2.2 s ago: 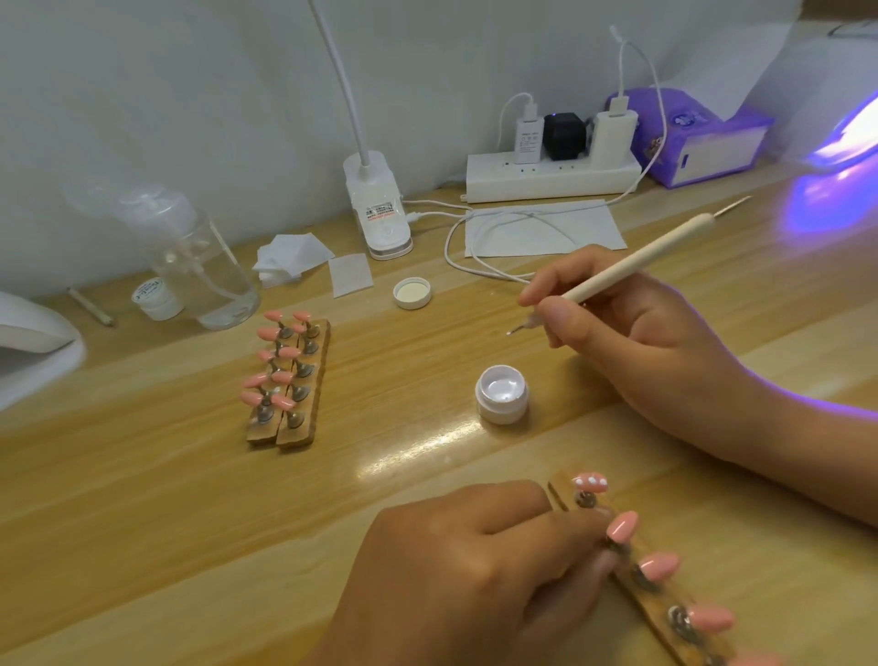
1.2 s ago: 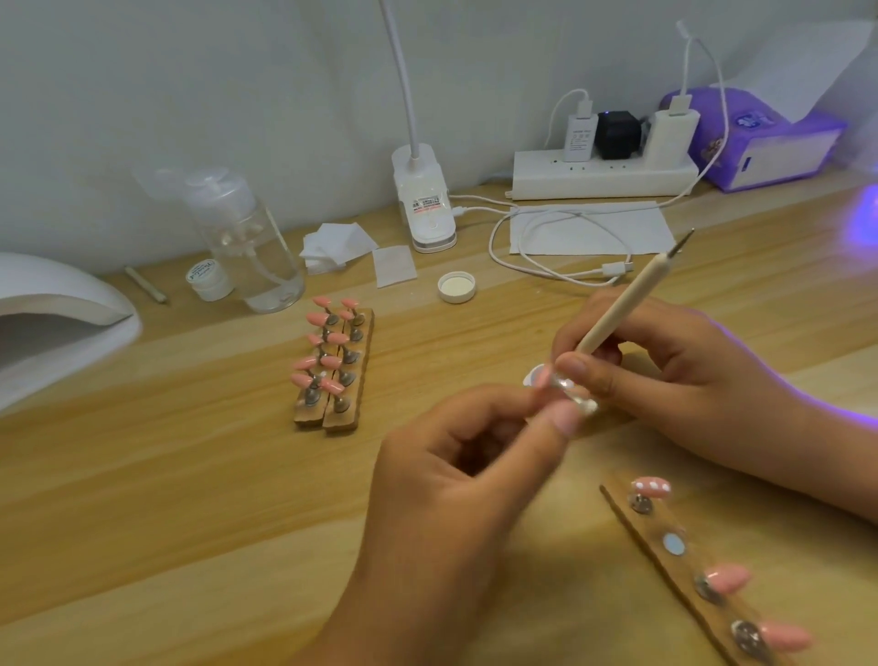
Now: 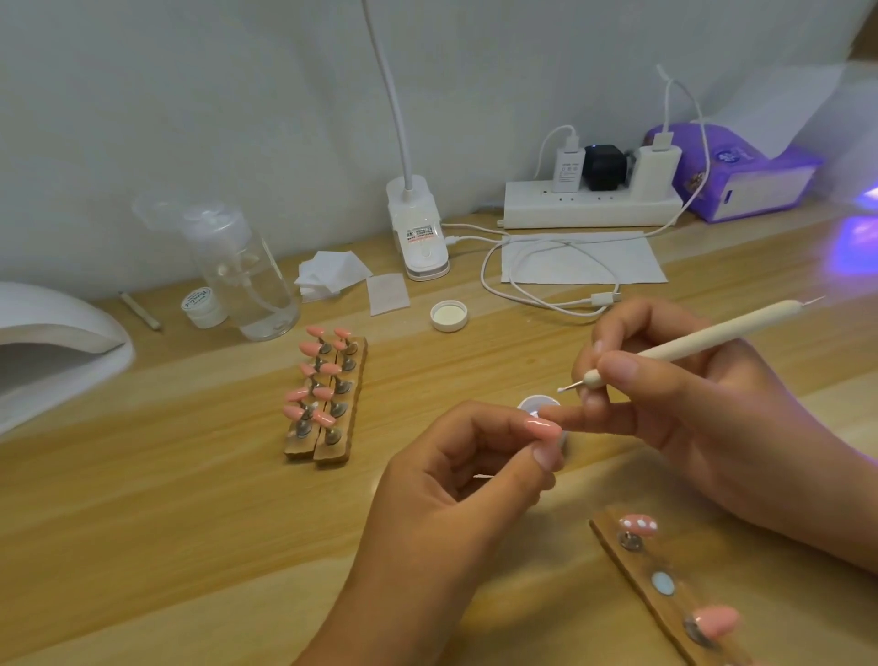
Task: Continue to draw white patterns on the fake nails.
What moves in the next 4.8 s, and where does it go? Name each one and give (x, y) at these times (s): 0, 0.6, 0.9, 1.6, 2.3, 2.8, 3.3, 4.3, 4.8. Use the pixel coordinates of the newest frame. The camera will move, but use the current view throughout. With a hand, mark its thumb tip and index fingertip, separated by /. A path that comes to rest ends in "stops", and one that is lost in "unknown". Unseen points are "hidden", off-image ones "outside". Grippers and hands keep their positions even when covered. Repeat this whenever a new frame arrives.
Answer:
cream dotting tool: (693, 343) (698, 358) (705, 362) (692, 355) (690, 359) (692, 359) (700, 349) (717, 379) (714, 383)
pink fake nail on metal stand: (543, 428) (561, 440) (571, 449) (581, 460) stops
left hand: (573, 465)/(568, 445) (594, 473)/(582, 458) (587, 475)/(586, 465) (594, 486)/(593, 474) (595, 490)/(595, 476) (599, 488)/(599, 479) (608, 492)/(594, 476) (603, 501)/(584, 486) (595, 495)/(582, 487)
right hand: (623, 377)/(604, 368) (605, 396)/(631, 394) (615, 398)/(641, 399) (607, 392)/(636, 402) (602, 391)/(638, 406) (607, 394)/(640, 406) (603, 382)/(632, 393) (611, 399)/(649, 412) (601, 402)/(639, 412)

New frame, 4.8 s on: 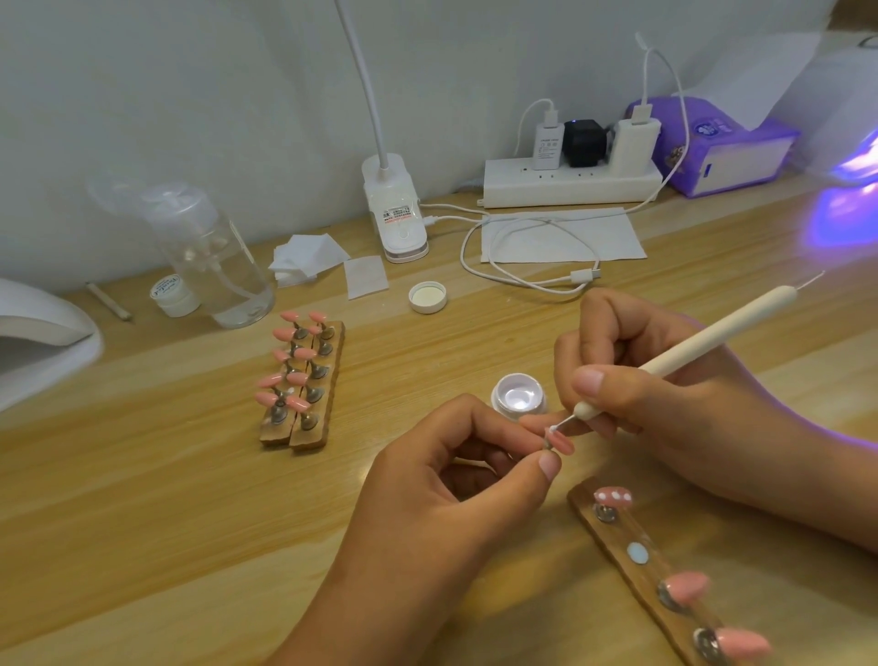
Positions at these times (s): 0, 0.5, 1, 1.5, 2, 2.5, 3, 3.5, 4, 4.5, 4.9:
cream dotting tool: (685, 352) (683, 351) (684, 352) (679, 351) (628, 278) (585, 318) (616, 291) (638, 294) (629, 316) stops
pink fake nail on metal stand: (558, 441) (558, 441) (558, 440) (559, 441) (551, 431) (497, 387) (502, 390) (519, 402) (529, 411) (532, 415) (523, 408)
left hand: (568, 469)/(556, 462) (568, 469)/(553, 460) (567, 472)/(559, 462) (567, 472)/(556, 460) (568, 457)/(552, 441) (507, 417)/(507, 405) (511, 418)/(507, 403) (528, 430)/(527, 414) (542, 439)/(539, 424) stops
right hand: (573, 375)/(611, 384) (578, 376)/(618, 383) (573, 375)/(612, 381) (575, 373)/(613, 382) (562, 317)/(537, 317) (534, 358)/(522, 364) (542, 341)/(542, 332) (570, 331)/(586, 322) (581, 354)/(582, 352) (573, 358)/(580, 358) (575, 356)/(577, 350)

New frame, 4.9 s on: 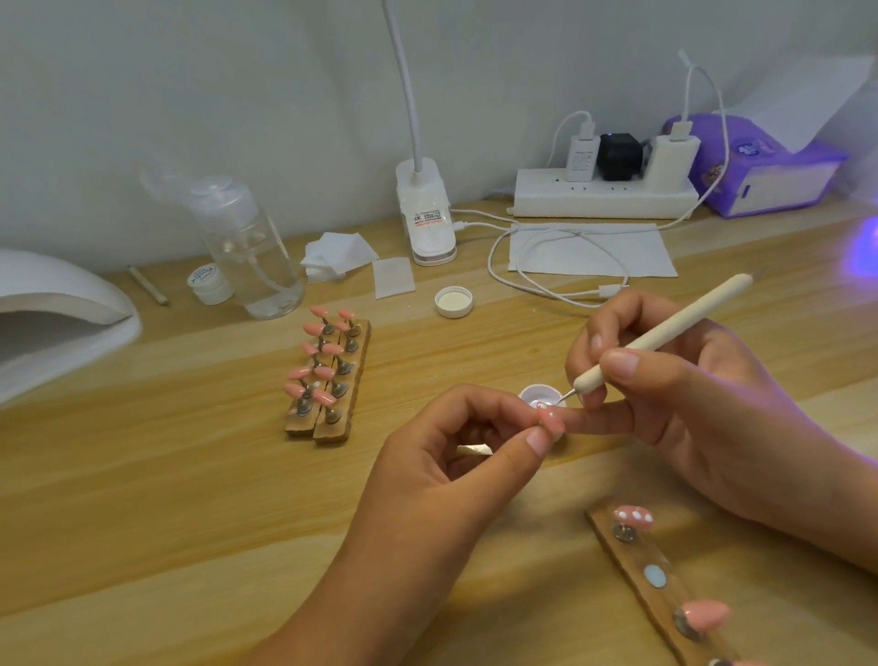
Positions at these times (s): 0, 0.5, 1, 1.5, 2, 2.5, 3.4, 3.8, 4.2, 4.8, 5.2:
cream dotting tool: (660, 335) (751, 362) (740, 379) (730, 387) (724, 391) (724, 392) (742, 369) (681, 296) (628, 355) (698, 322) (691, 343)
pink fake nail on metal stand: (550, 420) (545, 414) (552, 422) (551, 423) (551, 426) (551, 425) (553, 427) (520, 396) (519, 397) (544, 418) (545, 418)
left hand: (575, 453)/(562, 436) (553, 437)/(560, 416) (553, 446)/(565, 432) (552, 440)/(564, 425) (553, 445)/(563, 429) (552, 444)/(561, 427) (554, 446)/(569, 434) (525, 415)/(536, 402) (520, 416)/(535, 399) (554, 439)/(567, 432) (550, 442)/(569, 429)
right hand: (606, 372)/(608, 366) (620, 375)/(647, 369) (628, 382)/(614, 387) (606, 391)/(637, 398) (603, 386)/(636, 401) (611, 390)/(639, 403) (656, 351)/(639, 373) (588, 335)/(579, 341) (563, 399)/(556, 405) (604, 367)/(620, 354) (632, 394)/(610, 380)

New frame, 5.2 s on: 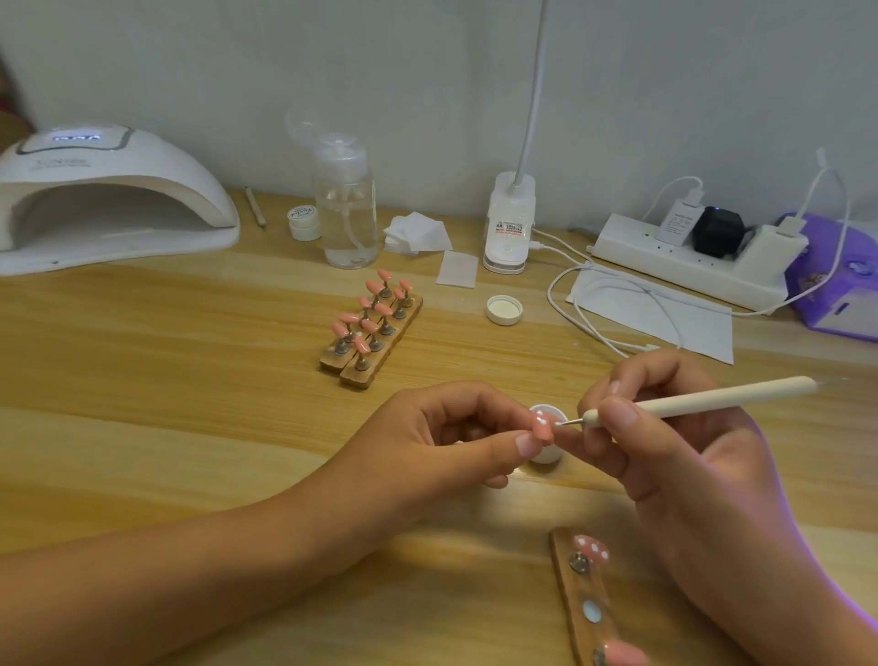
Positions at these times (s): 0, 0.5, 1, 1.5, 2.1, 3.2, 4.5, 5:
cream dotting tool: (697, 402) (688, 407) (689, 411) (688, 412) (688, 411) (732, 373) (687, 355) (641, 379)
pink fake nail on metal stand: (542, 427) (541, 429) (541, 428) (540, 429) (541, 429) (576, 542) (600, 586) (600, 586)
pink fake nail on metal stand: (621, 654) (621, 654) (621, 654) (621, 654) (621, 654) (621, 654) (624, 660) outside
left hand: (539, 450)/(559, 444) (538, 453)/(558, 446) (539, 452)/(557, 444) (546, 451)/(557, 449) (546, 455)/(554, 450) (579, 545)/(577, 529) (624, 659)/(600, 644) (602, 627)/(583, 635)
right hand: (623, 424)/(613, 414) (614, 427)/(602, 418) (610, 434)/(598, 420) (610, 434)/(596, 422) (612, 435)/(595, 420) (646, 364)/(658, 372) (603, 386)/(597, 371) (579, 405)/(568, 398)

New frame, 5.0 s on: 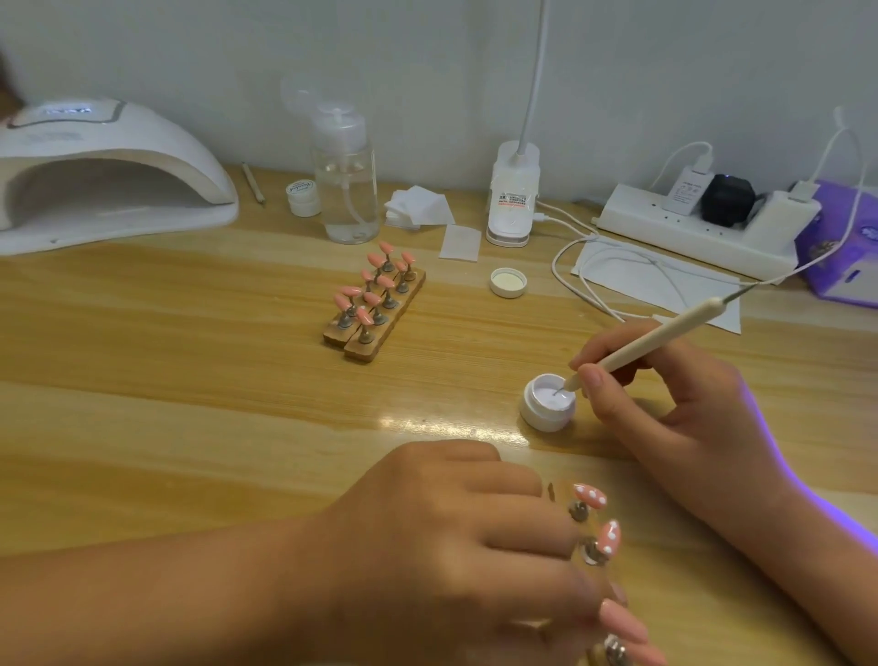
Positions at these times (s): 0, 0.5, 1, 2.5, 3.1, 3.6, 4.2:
cream dotting tool: (648, 343) (693, 326) (680, 330) (696, 336) (684, 341) (685, 341) (679, 345)
pink fake nail on metal stand: (620, 622) (508, 347) (535, 387) (556, 409) (557, 412) stops
left hand: (608, 582)/(589, 591) (524, 387)/(523, 382) (548, 427)/(546, 413) (557, 433)/(573, 422) (556, 436)/(576, 427) stops
right hand: (585, 370)/(574, 365) (604, 352)/(600, 344) (593, 355)/(596, 358) (622, 364)/(624, 362) (612, 378)/(610, 368) (626, 374)/(615, 369) (622, 377)/(609, 371)

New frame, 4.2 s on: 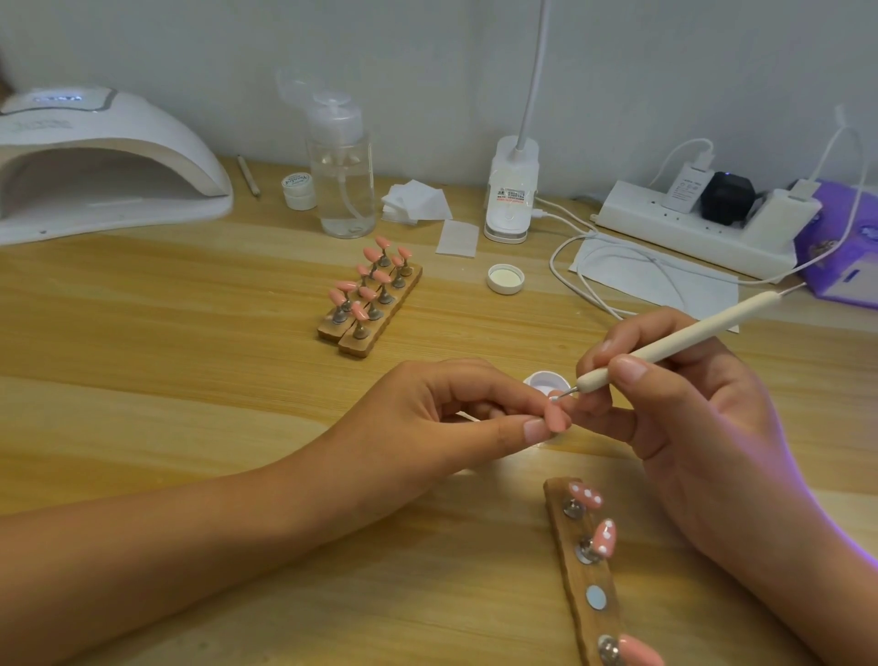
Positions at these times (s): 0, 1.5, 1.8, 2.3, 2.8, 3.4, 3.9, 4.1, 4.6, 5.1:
cream dotting tool: (678, 342) (648, 354) (647, 355) (696, 336) (688, 347) (681, 348) (681, 349) (680, 349) (679, 347) (660, 339)
pink fake nail on metal stand: (553, 416) (534, 370) (532, 369) (543, 392) (547, 399) (547, 398) (546, 399) (546, 399) (548, 402) (527, 366)
left hand: (552, 436)/(574, 429) (528, 401)/(550, 385) (533, 397)/(550, 380) (541, 422)/(556, 410) (545, 427)/(552, 413) (547, 426)/(554, 412) (545, 428)/(552, 414) (545, 429)/(553, 413) (548, 429)/(560, 413) (536, 396)/(546, 382)
right hand: (619, 374)/(607, 368) (574, 385)/(571, 384) (577, 387)/(568, 382) (618, 357)/(627, 359) (624, 376)/(615, 375) (622, 375)/(609, 373) (616, 379)/(609, 375) (617, 377)/(610, 376) (626, 377)/(613, 376) (573, 365)/(580, 367)

